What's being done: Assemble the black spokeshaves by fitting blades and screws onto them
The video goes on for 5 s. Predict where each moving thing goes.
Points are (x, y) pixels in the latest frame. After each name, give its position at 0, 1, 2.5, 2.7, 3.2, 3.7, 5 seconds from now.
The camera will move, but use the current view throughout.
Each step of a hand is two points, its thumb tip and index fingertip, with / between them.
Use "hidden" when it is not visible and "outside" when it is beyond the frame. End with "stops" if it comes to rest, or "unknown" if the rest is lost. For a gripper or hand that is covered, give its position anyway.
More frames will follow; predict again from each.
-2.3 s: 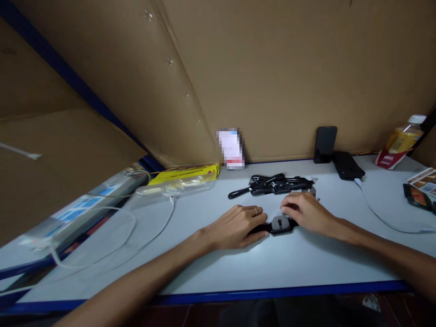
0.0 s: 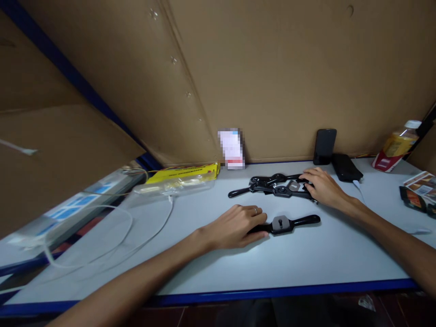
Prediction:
black blade cap: hidden (296, 187) (281, 223) stops
small silver screw: hidden hidden hidden (314, 179) (317, 179) (288, 199) (277, 216)

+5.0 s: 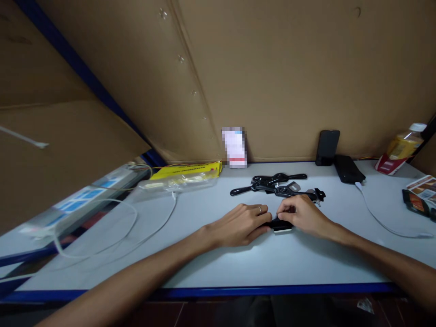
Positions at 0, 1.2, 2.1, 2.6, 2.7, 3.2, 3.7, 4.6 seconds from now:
left hand: (269, 227)/(266, 227) (271, 227)/(266, 227) (271, 228)/(266, 227) (271, 228)/(267, 227) (271, 228)/(267, 227) (271, 228)/(268, 225) (271, 228)/(275, 219) (269, 226)/(266, 225)
right hand: (281, 216)/(277, 220) (279, 212)/(278, 217) (282, 213)/(287, 223) (280, 212)/(283, 219) (280, 214)/(284, 222) (281, 212)/(282, 220) (294, 228)/(282, 220) (287, 227)/(280, 222)

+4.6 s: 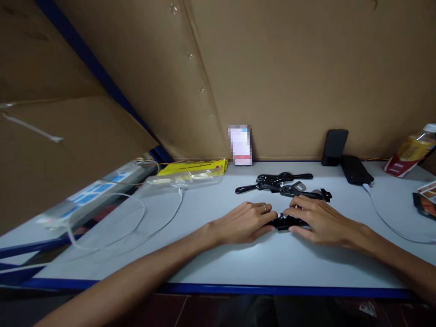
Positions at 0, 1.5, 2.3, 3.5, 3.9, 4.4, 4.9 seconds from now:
right hand: (292, 227)/(285, 222) (300, 226)/(288, 223) (299, 222)/(282, 216) (292, 219)/(292, 218) (304, 224)/(302, 223) (302, 225)/(299, 226) (302, 225)/(299, 225)

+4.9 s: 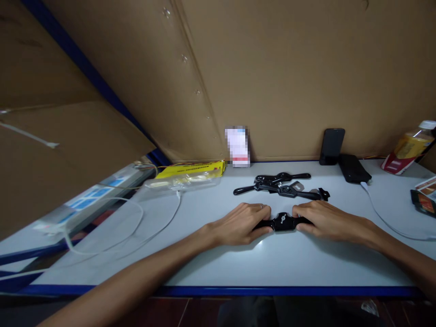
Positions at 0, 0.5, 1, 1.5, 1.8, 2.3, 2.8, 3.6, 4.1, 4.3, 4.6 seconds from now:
black spokeshave: (283, 223) (284, 221) (283, 219) (282, 218) (282, 218) (281, 215) stops
left hand: (272, 229)/(263, 225) (273, 226)/(265, 225) (271, 221)/(264, 226) (270, 220)/(263, 226) (270, 220)/(262, 226) (268, 214)/(258, 224) stops
right hand: (300, 225)/(297, 225) (299, 223)/(300, 227) (296, 220)/(299, 227) (295, 220)/(300, 228) (295, 220)/(300, 228) (292, 216)/(298, 224) (292, 214)/(297, 225) (292, 216)/(297, 225) (292, 216)/(297, 225) (292, 215)/(296, 224) (293, 212)/(295, 217)

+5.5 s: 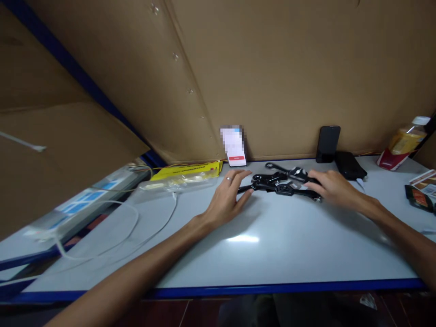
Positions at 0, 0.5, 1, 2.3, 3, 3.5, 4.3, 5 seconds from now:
black spokeshave: (297, 174) (320, 169) (318, 172) (314, 171) stops
black spokeshave: (285, 190) (285, 190) (285, 190) (269, 210) (270, 212) (271, 214) (275, 224) (278, 223)
black blade cap: (297, 173) (320, 167) (318, 170) hidden (315, 169) stops
slotted steel blade: hidden hidden hidden (312, 192) (296, 194) (289, 195) (290, 196) (288, 201)
left hand: (251, 189)/(253, 174) (246, 184)/(246, 178) (250, 190)/(251, 184) (258, 201)/(263, 195) (266, 219)/(254, 215) (266, 222)/(253, 218) (271, 233)/(256, 227) (274, 235)/(261, 224)
right hand: (306, 184)/(310, 186) (325, 175)/(329, 177) (324, 178)/(326, 176) (309, 178)/(307, 179) (300, 197)/(294, 191) (311, 186)/(304, 188) (298, 199)/(283, 197) (289, 199)/(284, 199)

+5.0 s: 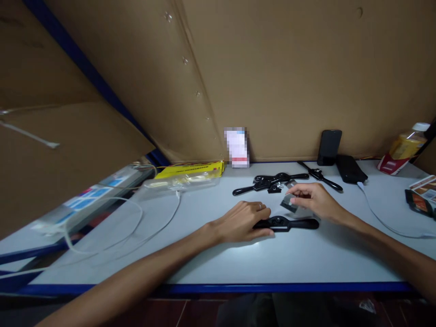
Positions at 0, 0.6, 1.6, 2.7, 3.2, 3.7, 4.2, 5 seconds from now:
slotted steel blade: (289, 202) (280, 221) (281, 222) (281, 222) (281, 222) hidden hidden hidden
black blade cap: (318, 195) (318, 195) (318, 195) (311, 193) (284, 213) (281, 223) stops
small silver screw: (317, 215) (317, 215) (317, 215) (317, 215) (317, 215) (317, 215) (317, 215) (311, 197)
left hand: (275, 235)/(262, 225) (277, 235)/(265, 227) (273, 230)/(263, 226) (272, 227)/(262, 226) (273, 226)/(263, 225) (273, 226)/(263, 225) (272, 225)/(261, 226) (276, 239)/(262, 226)
right hand: (290, 201)/(285, 200) (285, 216)/(278, 218) (317, 185)/(318, 191) (314, 196)/(310, 195) (286, 210)/(289, 216) (282, 211)/(281, 215) (328, 208)/(313, 214) (313, 199)/(311, 204)

